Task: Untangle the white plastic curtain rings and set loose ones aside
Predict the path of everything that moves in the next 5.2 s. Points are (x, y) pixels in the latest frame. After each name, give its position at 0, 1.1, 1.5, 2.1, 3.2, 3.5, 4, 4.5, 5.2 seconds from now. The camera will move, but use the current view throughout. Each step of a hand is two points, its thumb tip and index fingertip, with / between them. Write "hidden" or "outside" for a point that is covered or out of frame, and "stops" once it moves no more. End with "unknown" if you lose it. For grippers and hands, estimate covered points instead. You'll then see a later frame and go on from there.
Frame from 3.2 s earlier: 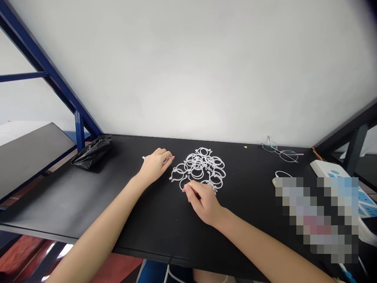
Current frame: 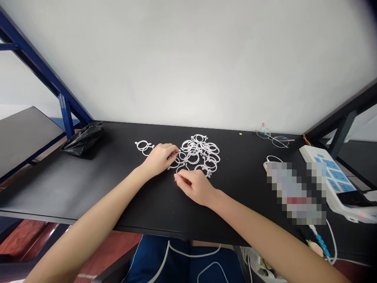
white plastic curtain ring: (174, 161) (176, 162) (176, 162) (174, 159) (173, 153) (173, 155) stops
white plastic curtain ring: hidden hidden hidden hidden (180, 157) (181, 159) (181, 159) (180, 161) (186, 163)
left hand: (176, 153)/(177, 155) (179, 158)/(183, 159) (178, 159)/(185, 158) (175, 157)/(183, 153) (184, 156)/(173, 158) (184, 159)/(174, 161) (184, 159)/(174, 163) (186, 158)/(182, 156) (185, 161)/(184, 161)
right hand: (177, 177)/(187, 187) (177, 177)/(187, 188) (176, 178)/(187, 187) (177, 178)/(188, 187) (181, 170)/(184, 181) (183, 167)/(184, 164) (185, 167)/(185, 170) (184, 167)/(183, 170) (188, 166)/(189, 172)

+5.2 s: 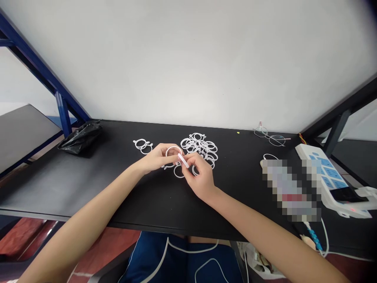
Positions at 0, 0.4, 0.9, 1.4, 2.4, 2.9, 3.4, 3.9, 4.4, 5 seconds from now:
white plastic curtain ring: (183, 160) (189, 164) (187, 161) (190, 156) hidden hidden hidden hidden hidden hidden
left hand: (183, 159)/(182, 158) (182, 161)/(182, 159) (176, 142)/(173, 146) (177, 145)/(174, 147) (182, 162)/(180, 163) (183, 162)/(186, 153) (178, 146)/(180, 157) (178, 144)/(182, 158) (179, 147)/(183, 160) (183, 154)/(181, 160)
right hand: (185, 163)/(187, 169) (185, 164)/(193, 176) (190, 161)/(189, 168) (183, 163)/(182, 156) (182, 163)/(179, 162) (183, 162)/(182, 166) (182, 163)/(181, 169) (183, 164)/(186, 174) (182, 165)/(179, 173) (183, 164)/(185, 175)

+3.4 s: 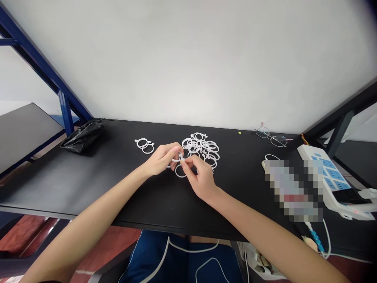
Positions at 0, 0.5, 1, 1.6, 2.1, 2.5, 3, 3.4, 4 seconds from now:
left hand: (180, 145)/(182, 157) (180, 144)/(184, 158) (182, 146)/(185, 160) (185, 153)/(183, 160) stops

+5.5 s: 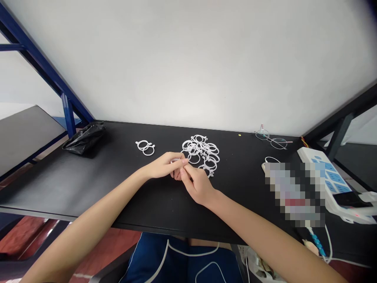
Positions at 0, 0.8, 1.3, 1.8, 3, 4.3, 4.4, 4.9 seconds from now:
white plastic curtain ring: (178, 163) (176, 158) (178, 155) (179, 159) (171, 158) stops
left hand: (189, 160)/(182, 170) (189, 161)/(187, 162) (187, 158)/(185, 153) (188, 162)/(189, 159) (169, 161)/(171, 161) (174, 156)/(173, 158) (174, 157)/(174, 160) (176, 159)/(175, 161)
right hand: (183, 170)/(178, 177) (178, 172)/(177, 178) (178, 172)/(181, 181) (178, 173)/(181, 181) (177, 174)/(179, 179) stops

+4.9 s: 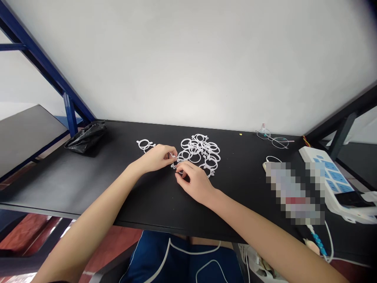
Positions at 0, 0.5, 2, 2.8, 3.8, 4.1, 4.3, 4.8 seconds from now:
white plastic curtain ring: (172, 156) (162, 146) (150, 152) stops
white plastic curtain ring: hidden (181, 156) (181, 159) (178, 152) (179, 160) (182, 157) (177, 163) (177, 163)
left hand: (177, 159)/(176, 160) (166, 147)/(165, 148) (180, 160)/(177, 160) (184, 151)/(181, 152) (188, 161)/(184, 164) (181, 150)/(191, 150) (186, 163)/(191, 156) (183, 155)/(182, 162)
right hand: (178, 175)/(178, 176) (180, 172)/(179, 175) (178, 176)/(178, 180) (178, 172)/(178, 175) (181, 168)/(183, 172) (182, 166)/(185, 170) (180, 170)/(185, 177) (181, 168)/(183, 172)

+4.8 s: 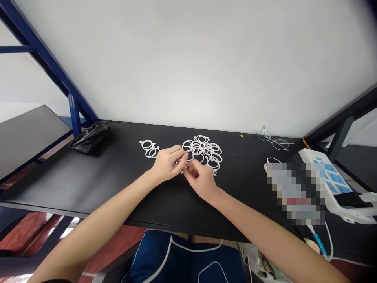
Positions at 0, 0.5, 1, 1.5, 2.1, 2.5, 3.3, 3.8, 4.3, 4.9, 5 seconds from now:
white plastic curtain ring: (181, 163) (181, 162) (182, 159) (180, 159) (180, 159) (179, 160) (177, 161) (176, 161) (177, 161) (159, 138) (159, 141)
left hand: (186, 155)/(185, 162) (180, 150)/(181, 162) (187, 151)/(189, 159) (188, 151)/(184, 163) (186, 149)/(185, 162) (187, 152)/(182, 163) (186, 153)/(177, 166) (186, 153)/(177, 166) (186, 152)/(179, 164) (166, 138)/(162, 138) (163, 140)/(161, 140)
right hand: (184, 168)/(187, 172) (183, 169)/(183, 174) (187, 167)/(186, 171) (187, 167)/(188, 174) (187, 168)/(186, 173) (186, 168)/(189, 175) (185, 171)/(188, 178) (184, 171)/(188, 178) (184, 170)/(188, 178) (180, 174)/(184, 182) (180, 175)/(183, 183)

